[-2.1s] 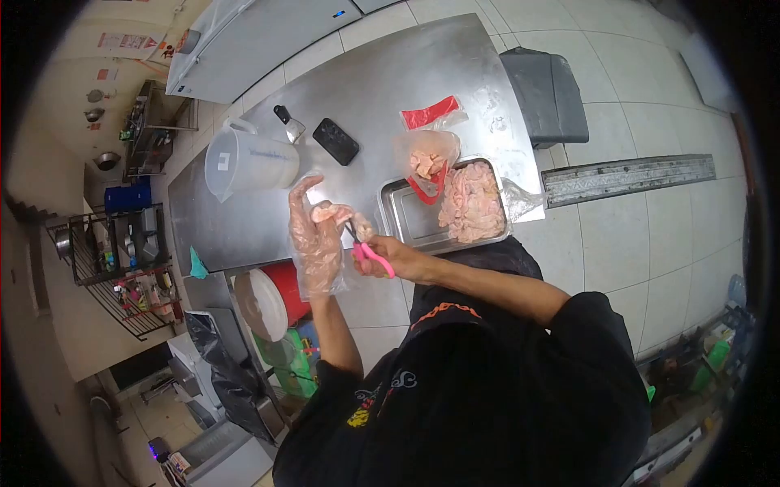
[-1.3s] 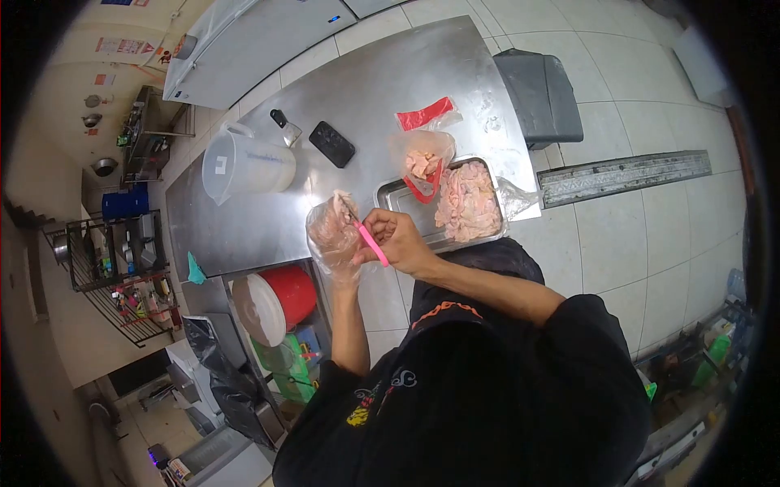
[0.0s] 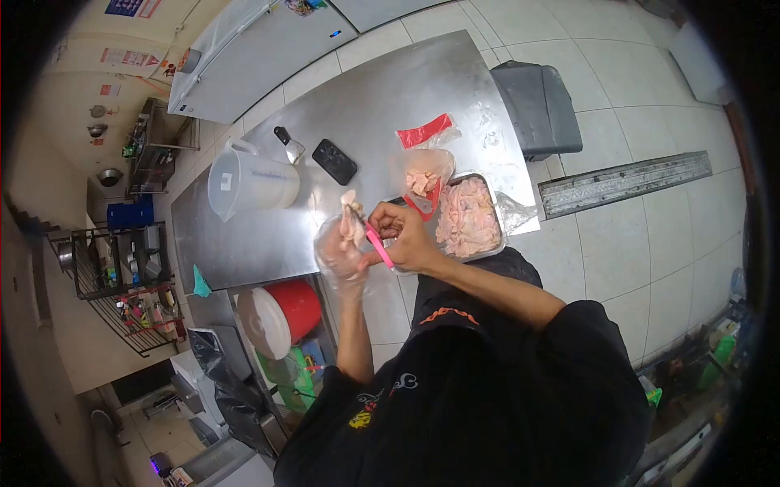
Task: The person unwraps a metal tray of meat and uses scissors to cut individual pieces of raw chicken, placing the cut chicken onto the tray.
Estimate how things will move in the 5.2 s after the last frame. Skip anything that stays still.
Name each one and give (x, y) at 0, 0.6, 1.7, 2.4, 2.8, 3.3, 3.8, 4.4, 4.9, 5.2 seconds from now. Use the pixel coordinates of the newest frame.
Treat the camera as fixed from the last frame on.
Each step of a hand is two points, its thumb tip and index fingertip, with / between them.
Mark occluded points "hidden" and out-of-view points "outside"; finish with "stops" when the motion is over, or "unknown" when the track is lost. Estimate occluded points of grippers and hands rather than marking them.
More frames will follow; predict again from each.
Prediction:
pink-handled scissors: (372, 235) (381, 229) (407, 239) (431, 251) (444, 239) (496, 227) (495, 220) (480, 217) (482, 218) (463, 222)
raw chicken piece: (351, 218) (361, 206) (393, 227) (426, 244) (425, 243) hidden hidden hidden hidden hidden
raw chicken piece: hidden hidden hidden hidden hidden hidden hidden hidden (415, 176) (395, 190)
left hand: (351, 230)/(347, 212) (365, 207)/(365, 200) (402, 231)/(400, 237) (430, 251)/(428, 258) (426, 250)/(419, 237) (426, 238)/(419, 214) (461, 234)/(455, 220) (436, 177)/(428, 172) (414, 170)/(411, 159) (390, 157)/(382, 156)
right hand: (360, 260)/(373, 230) (366, 259)/(375, 223) (397, 254)/(413, 241) (420, 261)/(433, 255) (436, 248)/(452, 243) (483, 232)/(501, 226) (483, 222)/(499, 217) (472, 226)/(487, 215) (472, 228)/(488, 216) (456, 236)/(469, 217)

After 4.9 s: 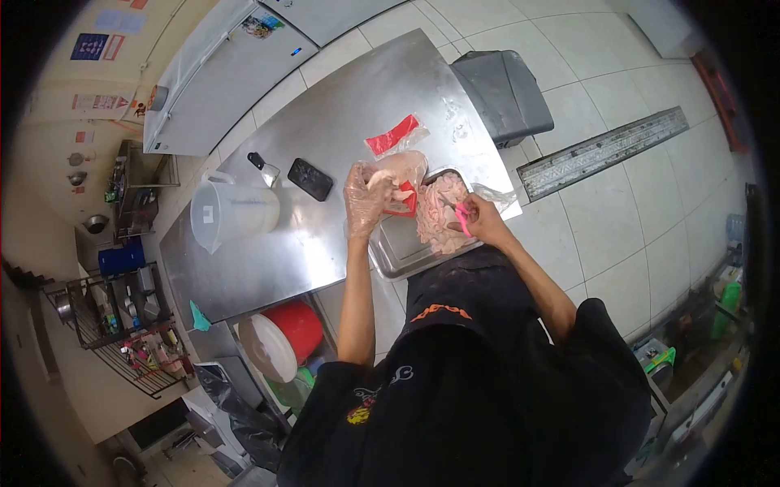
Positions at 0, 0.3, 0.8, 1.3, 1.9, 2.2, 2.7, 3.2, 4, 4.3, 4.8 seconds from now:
pink-handled scissors: (459, 212) (441, 219) (427, 249) (418, 248) (428, 240) (434, 243) (412, 268) (380, 272) (379, 254) (380, 243) (459, 187)
raw chicken piece: (385, 181) (368, 198) (361, 225) (378, 238) (404, 213) (398, 225) (380, 240) (358, 253) (362, 242) (368, 235) (419, 240)
left hand: (383, 175)/(379, 165) (358, 167)/(351, 167) (336, 194)/(330, 191) (325, 225)/(344, 211) (310, 246)/(318, 242) (392, 226)/(386, 214) (375, 229)/(357, 217) (346, 247)/(363, 244) (374, 242)/(364, 233) (376, 240)/(370, 234) (418, 254)/(421, 236)
right hand: (451, 223)/(465, 208) (436, 234)/(446, 213) (425, 263)/(424, 249) (421, 257)/(419, 263) (422, 261)/(429, 245) (430, 264)/(443, 245) (415, 281)/(401, 276) (383, 301)/(369, 274) (369, 275)/(383, 258) (372, 260)/(387, 244) (442, 203)/(454, 187)

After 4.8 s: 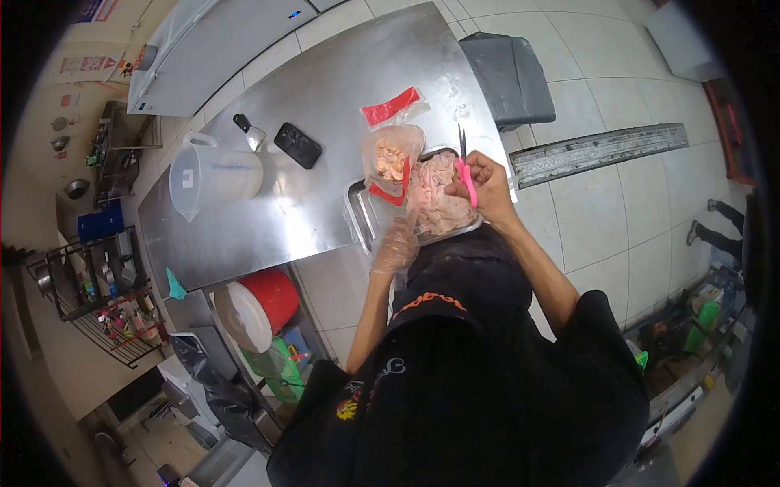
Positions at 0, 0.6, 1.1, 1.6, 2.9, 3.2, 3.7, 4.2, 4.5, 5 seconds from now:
pink-handled scissors: (466, 170) (457, 184) (454, 203) (378, 220) (346, 253) (352, 254) (364, 240) (366, 229) (369, 223) (368, 220)
raw chicken piece: hidden hidden (380, 178) (351, 196) (325, 232) (329, 231) (340, 221) (344, 214) (347, 208) (349, 209)
left hand: (409, 234)/(413, 215) (392, 170)/(393, 168) (369, 157)/(365, 150) (341, 202)/(313, 181) (315, 231)/(310, 205) (324, 231)/(339, 227) (349, 219)/(345, 227) (359, 222)/(350, 227) stops
right hand: (445, 185)/(459, 170) (436, 200)/(452, 183) (440, 219)/(454, 202) (376, 238)/(359, 229) (345, 281)/(333, 251) (352, 288)/(341, 254) (353, 262)/(361, 242) (359, 250)/(370, 236) (362, 242)/(376, 233) (362, 237)/(371, 227)

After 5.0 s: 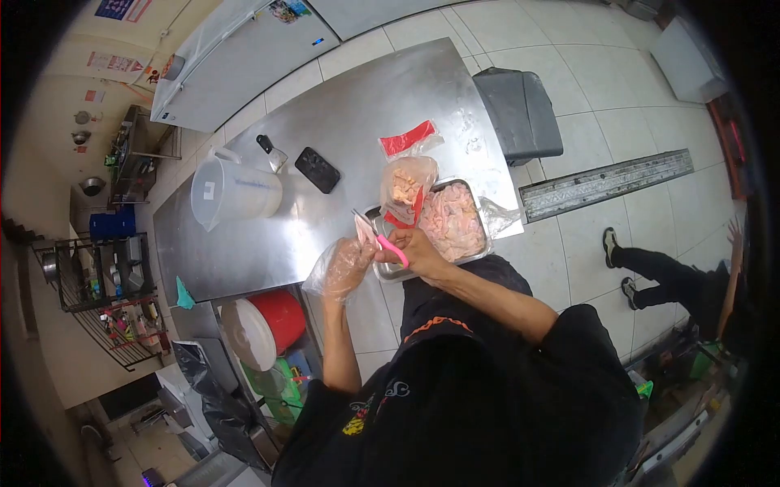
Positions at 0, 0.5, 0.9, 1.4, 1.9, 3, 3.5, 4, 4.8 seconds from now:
pink-handled scissors: (383, 241) (382, 241) (468, 179) (489, 211) (466, 206) (381, 242) (380, 240) (381, 234) (433, 176)
raw chicken piece: (366, 230) (369, 234) (422, 238) hidden hidden hidden hidden hidden hidden
raw chicken piece: hidden hidden hidden hidden hidden (361, 222) (359, 223) (362, 218) (388, 239)
left hand: (375, 244)/(369, 251) (384, 247)/(379, 254) (418, 249)/(422, 235) (441, 228)/(440, 211) (421, 170)/(414, 171) (357, 237)/(329, 244) (359, 227)/(367, 216) (372, 224)/(369, 224) (401, 250)/(397, 230)
right hand: (376, 256)/(385, 249) (373, 254)/(385, 250) (452, 193)/(457, 184) (475, 222)/(481, 217) (452, 219)/(462, 212) (381, 257)/(369, 252) (379, 274)/(374, 240) (373, 258)/(383, 243) (411, 187)/(418, 184)

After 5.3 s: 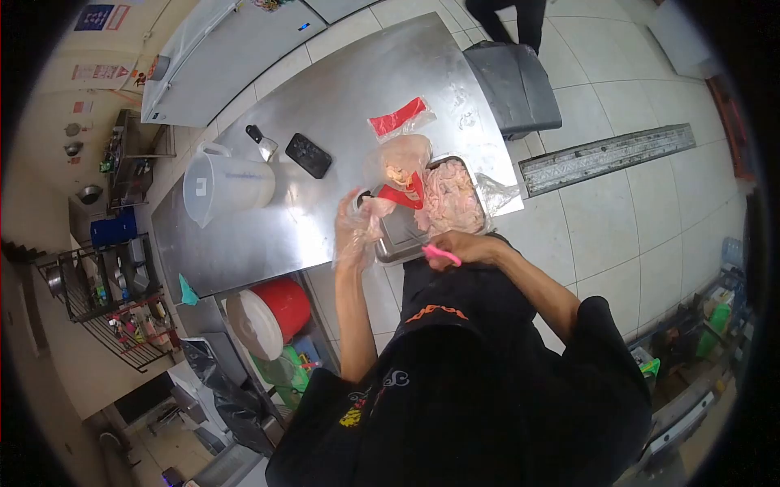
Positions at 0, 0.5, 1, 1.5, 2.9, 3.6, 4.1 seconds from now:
pink-handled scissors: (435, 252) (365, 267) (360, 274) (349, 276) (402, 182) (482, 196) (472, 154)
raw chicken piece: (377, 209) (334, 254) (329, 249) (334, 258) (395, 231) (428, 222) hidden
left hand: (374, 199)/(362, 186) (339, 253)/(307, 226) (335, 255)/(293, 226) (327, 255)/(337, 246) (393, 236)/(391, 225) (439, 218)/(438, 202) (389, 211)/(378, 188)
right hand: (430, 266)/(434, 260) (367, 293)/(360, 271) (361, 284)/(351, 286) (347, 307)/(338, 273) (385, 195)/(398, 188) (467, 201)/(484, 189) (478, 159)/(486, 154)

